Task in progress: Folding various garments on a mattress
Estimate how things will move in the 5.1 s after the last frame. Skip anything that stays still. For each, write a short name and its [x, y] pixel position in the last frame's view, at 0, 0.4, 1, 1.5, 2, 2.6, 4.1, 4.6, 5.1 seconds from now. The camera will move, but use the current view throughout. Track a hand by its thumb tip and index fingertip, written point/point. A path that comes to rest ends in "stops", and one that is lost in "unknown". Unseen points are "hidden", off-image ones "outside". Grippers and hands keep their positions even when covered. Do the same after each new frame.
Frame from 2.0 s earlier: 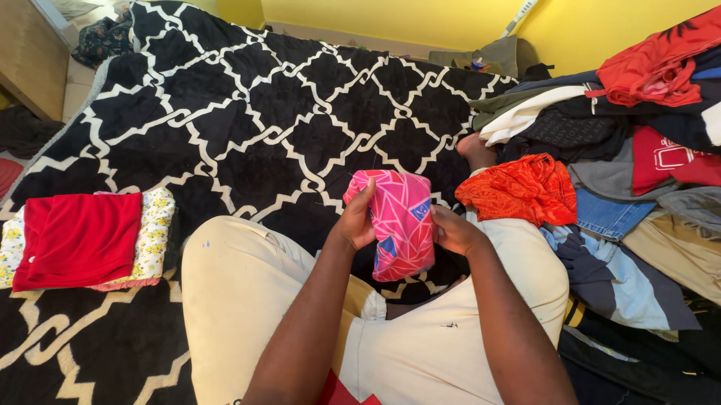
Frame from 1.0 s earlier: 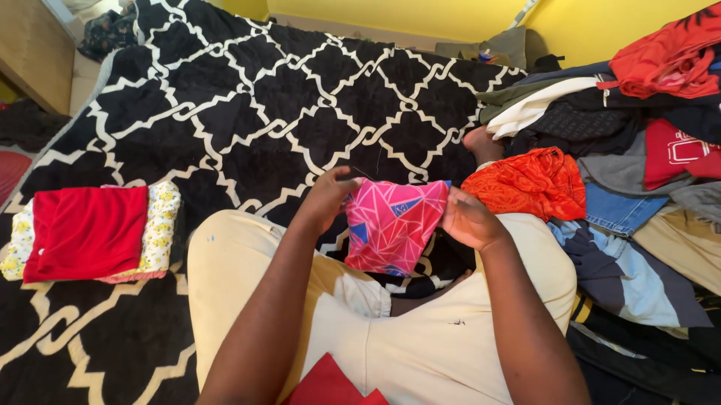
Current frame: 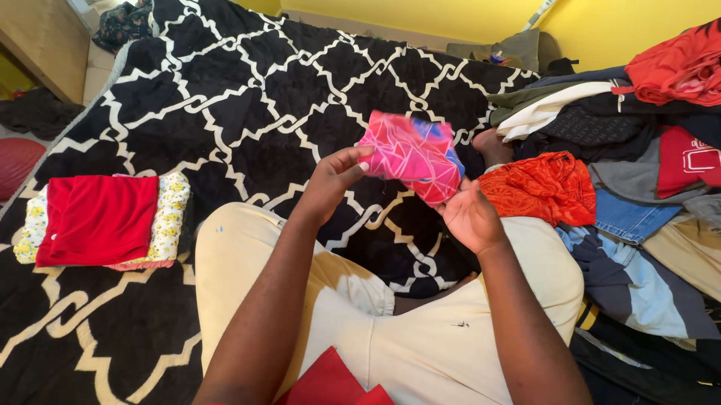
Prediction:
pink geometric-patterned garment: [410, 155] [380, 211] [382, 212] [382, 211] [383, 213] [385, 214] [335, 169] [70, 190] [92, 210]
left hand: [369, 167]/[374, 149] [353, 213]/[347, 209] [344, 224]/[338, 215] [354, 224]/[340, 227] [366, 216]/[354, 212] [374, 197]/[372, 207] [314, 181]/[316, 170] [67, 217]/[66, 213] [115, 236]/[85, 231]
right hand: [475, 178]/[443, 163] [414, 241]/[417, 232] [414, 249]/[412, 241] [417, 249]/[413, 239] [413, 246]/[413, 239] [407, 231]/[409, 220] [405, 230]/[403, 221] [399, 250]/[396, 243] [404, 252]/[399, 243]

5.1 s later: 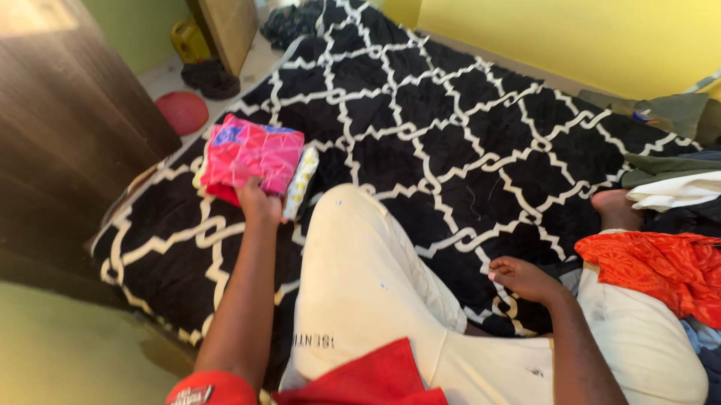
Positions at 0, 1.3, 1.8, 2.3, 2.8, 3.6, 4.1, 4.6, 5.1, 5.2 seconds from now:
pink geometric-patterned garment: [254, 154] [316, 168] stops
left hand: [265, 178]/[245, 168] [300, 164]/[276, 145] [303, 162]/[273, 141] [361, 166]/[350, 146] [504, 276]/[507, 271] [480, 307]/[484, 292] stops
right hand: [494, 277]/[489, 267] [500, 281]/[500, 271] [509, 283]/[508, 273] stops

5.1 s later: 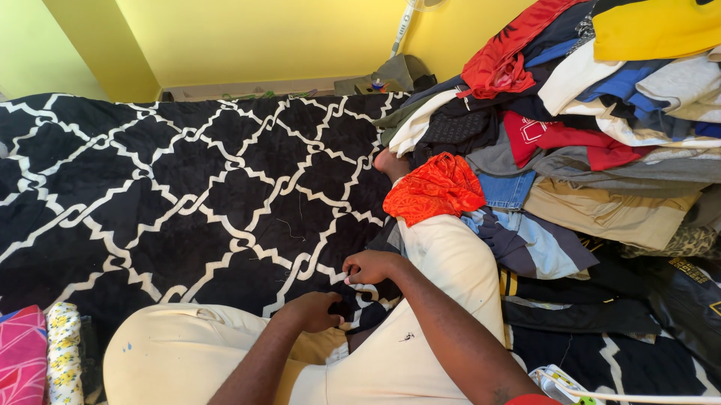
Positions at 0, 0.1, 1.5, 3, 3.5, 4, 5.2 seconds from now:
orange patterned top with straps: [435, 189] [435, 189] [435, 189] [435, 189] [437, 186] [371, 197] [346, 266]
left hand: [341, 319]/[340, 296] [341, 319]/[340, 296] [341, 319]/[340, 298] [342, 318]/[340, 295] [342, 317]/[341, 297] [349, 293]/[334, 265] [333, 250]/[343, 241]
right hand: [346, 283]/[346, 274] [346, 282]/[346, 274] [351, 283]/[345, 283] [371, 232]/[369, 231] [418, 215]/[416, 203] [392, 197]/[385, 192] [361, 217]/[348, 219]

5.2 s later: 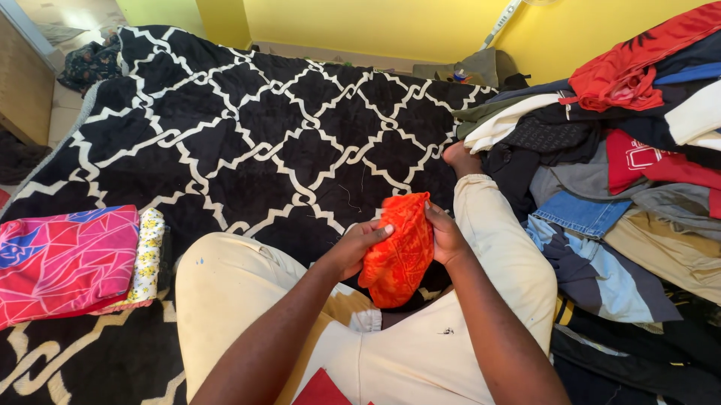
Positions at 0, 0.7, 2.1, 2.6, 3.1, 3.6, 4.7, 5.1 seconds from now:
orange patterned top with straps: [399, 247] [375, 243] [386, 213] [388, 215] [394, 229] [390, 242] [409, 234] [407, 242]
left hand: [394, 229]/[403, 223] [365, 210]/[371, 215] [324, 180]/[323, 195] [321, 180]/[320, 178] [343, 194]/[350, 195] [366, 213]/[371, 224] [372, 238]/[374, 231] [379, 234]/[382, 233]
right hand: [424, 205]/[409, 204] [400, 206]/[401, 214] [465, 189]/[460, 178] [472, 188]/[465, 181] [455, 197]/[459, 184] [377, 227]/[379, 201] [436, 197]/[434, 188] [443, 196]/[441, 189]

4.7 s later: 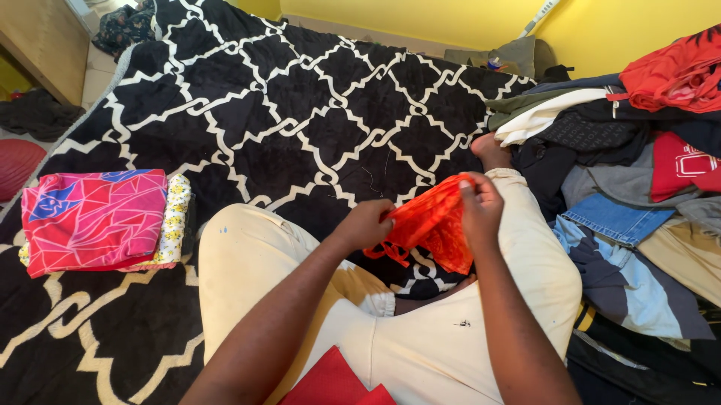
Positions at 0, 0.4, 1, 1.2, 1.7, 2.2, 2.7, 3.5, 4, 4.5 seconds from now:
orange patterned top with straps: [431, 223] [429, 231] [425, 232] [425, 231] [423, 230] [420, 233] [422, 233] [417, 228] [416, 219] [414, 215]
left hand: [391, 224]/[394, 217] [400, 220]/[403, 220] [386, 190]/[382, 196] [387, 188]/[380, 196] [392, 193]/[385, 199] [386, 190]/[383, 196] [390, 193]/[386, 199] [386, 200]/[390, 194] [369, 181]/[372, 181] [356, 178]/[359, 175]
right hand: [462, 187]/[461, 177] [469, 187]/[468, 179] [403, 207]/[401, 203] [390, 214]/[397, 198] [403, 213]/[400, 200] [405, 212]/[402, 203] [390, 220]/[396, 200] [433, 200]/[432, 192] [461, 201]/[453, 190] [462, 209]/[457, 194]

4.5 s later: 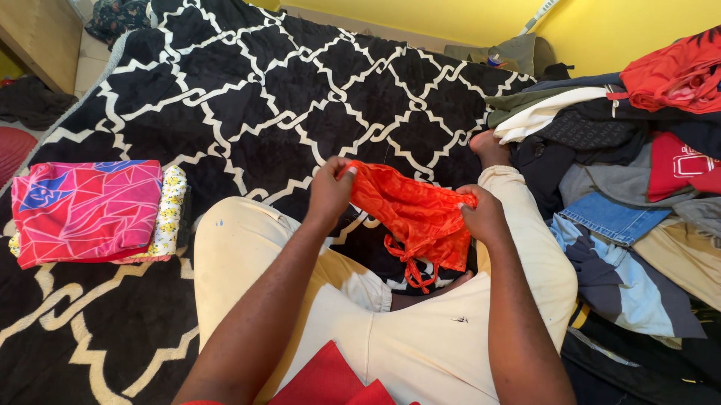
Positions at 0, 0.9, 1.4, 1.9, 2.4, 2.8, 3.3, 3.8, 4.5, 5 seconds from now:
orange patterned top with straps: [413, 211] [390, 204] [400, 186] [404, 122] [404, 178] [401, 186] [407, 180] [399, 168] [402, 172] [406, 98]
left hand: [356, 173]/[359, 170] [286, 149]/[296, 137] [279, 130]/[290, 123] [255, 49]/[272, 39] [266, 124]/[265, 117] [288, 154]/[303, 155] [293, 148]/[280, 139] [263, 97]/[260, 98] [246, 58]/[254, 62] outside
right hand: [461, 206]/[456, 191] [479, 198]/[475, 186] [512, 157]/[513, 145] [589, 99]/[587, 92] [585, 124]/[586, 115] [578, 127]/[581, 115] [583, 127]/[586, 116] [587, 137]/[590, 123] [609, 119]/[614, 109] [574, 47]/[580, 40]

